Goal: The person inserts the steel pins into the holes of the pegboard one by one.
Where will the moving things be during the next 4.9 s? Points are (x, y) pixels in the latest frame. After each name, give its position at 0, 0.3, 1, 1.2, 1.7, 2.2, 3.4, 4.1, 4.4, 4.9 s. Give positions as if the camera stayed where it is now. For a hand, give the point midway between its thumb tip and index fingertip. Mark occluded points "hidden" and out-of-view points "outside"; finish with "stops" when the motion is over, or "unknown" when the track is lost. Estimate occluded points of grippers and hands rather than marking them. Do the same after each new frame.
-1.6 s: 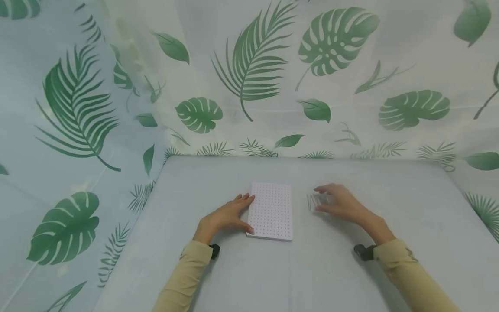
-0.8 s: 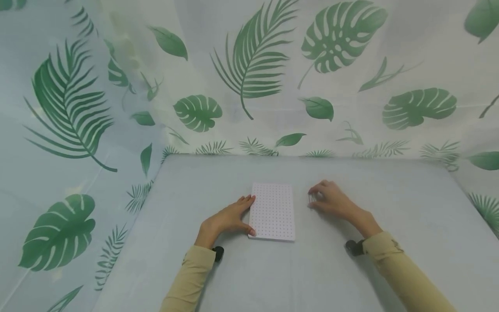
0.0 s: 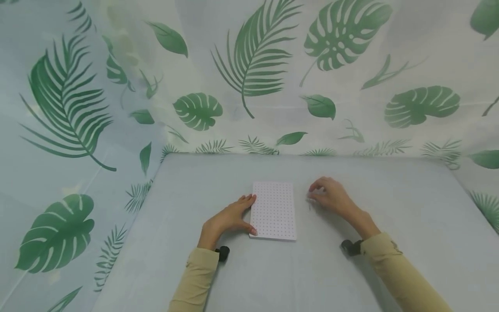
steel pin: (308, 198) (306, 198) (301, 194) (298, 190) (288, 190) (280, 188) stops
right hand: (318, 194) (317, 194) (311, 190) (308, 187) (298, 185) (290, 184) (286, 186) (296, 186) (305, 188) (312, 192)

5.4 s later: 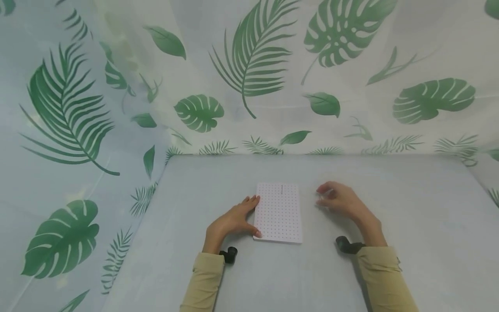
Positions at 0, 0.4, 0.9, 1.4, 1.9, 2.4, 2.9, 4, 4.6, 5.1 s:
steel pin: hidden (319, 198) (319, 198) (319, 197) (319, 196) (317, 197) (314, 198) (299, 189) (288, 190) (285, 189)
right hand: (325, 198) (326, 197) (326, 198) (327, 196) (329, 193) (328, 193) (325, 193) (310, 184) (300, 184) (296, 185)

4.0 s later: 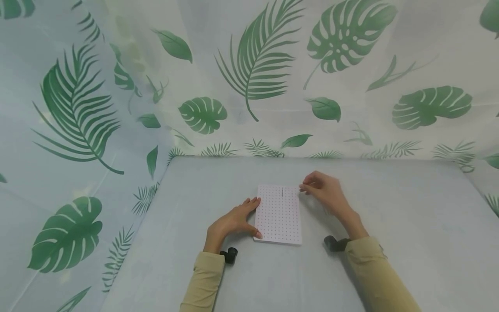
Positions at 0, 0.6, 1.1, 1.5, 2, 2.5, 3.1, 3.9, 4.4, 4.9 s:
steel pin: (299, 192) (289, 192) stops
right hand: (310, 186) (300, 187) (296, 187) (296, 190) (295, 190) (302, 191) (319, 195) (332, 204) stops

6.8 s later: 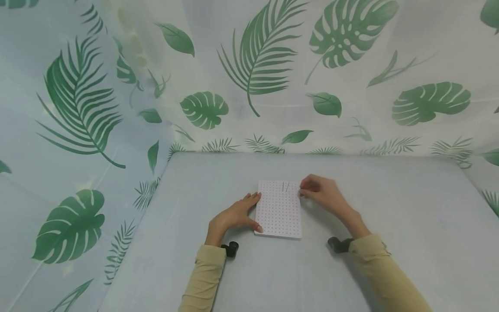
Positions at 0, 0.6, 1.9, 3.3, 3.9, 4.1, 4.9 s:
steel pin: (299, 192) (290, 190) (283, 191) stops
right hand: (309, 190) (300, 188) (292, 189) (314, 191) (326, 196) (329, 198) (334, 198)

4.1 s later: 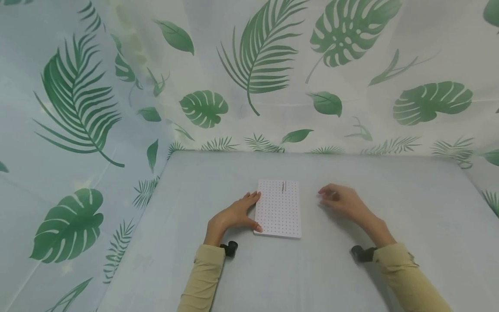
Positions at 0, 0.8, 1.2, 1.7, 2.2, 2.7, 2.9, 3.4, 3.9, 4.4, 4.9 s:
steel pin: hidden (325, 197) (325, 198) (326, 197) (326, 198) (326, 198) (325, 197) (324, 195) (317, 194) (310, 191) (302, 188)
right hand: (329, 198) (334, 198) (333, 199) (336, 197) (334, 200) (335, 200) (337, 198) (334, 195) (327, 193) (319, 189) (311, 187)

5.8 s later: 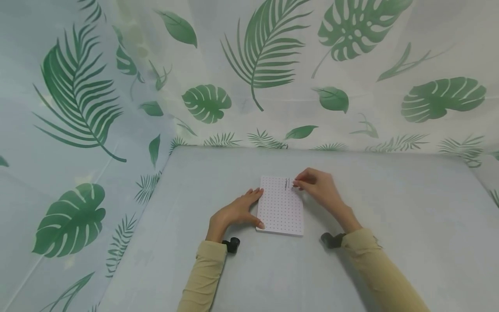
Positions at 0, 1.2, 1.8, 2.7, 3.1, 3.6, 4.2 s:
right hand: (303, 182) (301, 185) (311, 187) (331, 192) (339, 194) stops

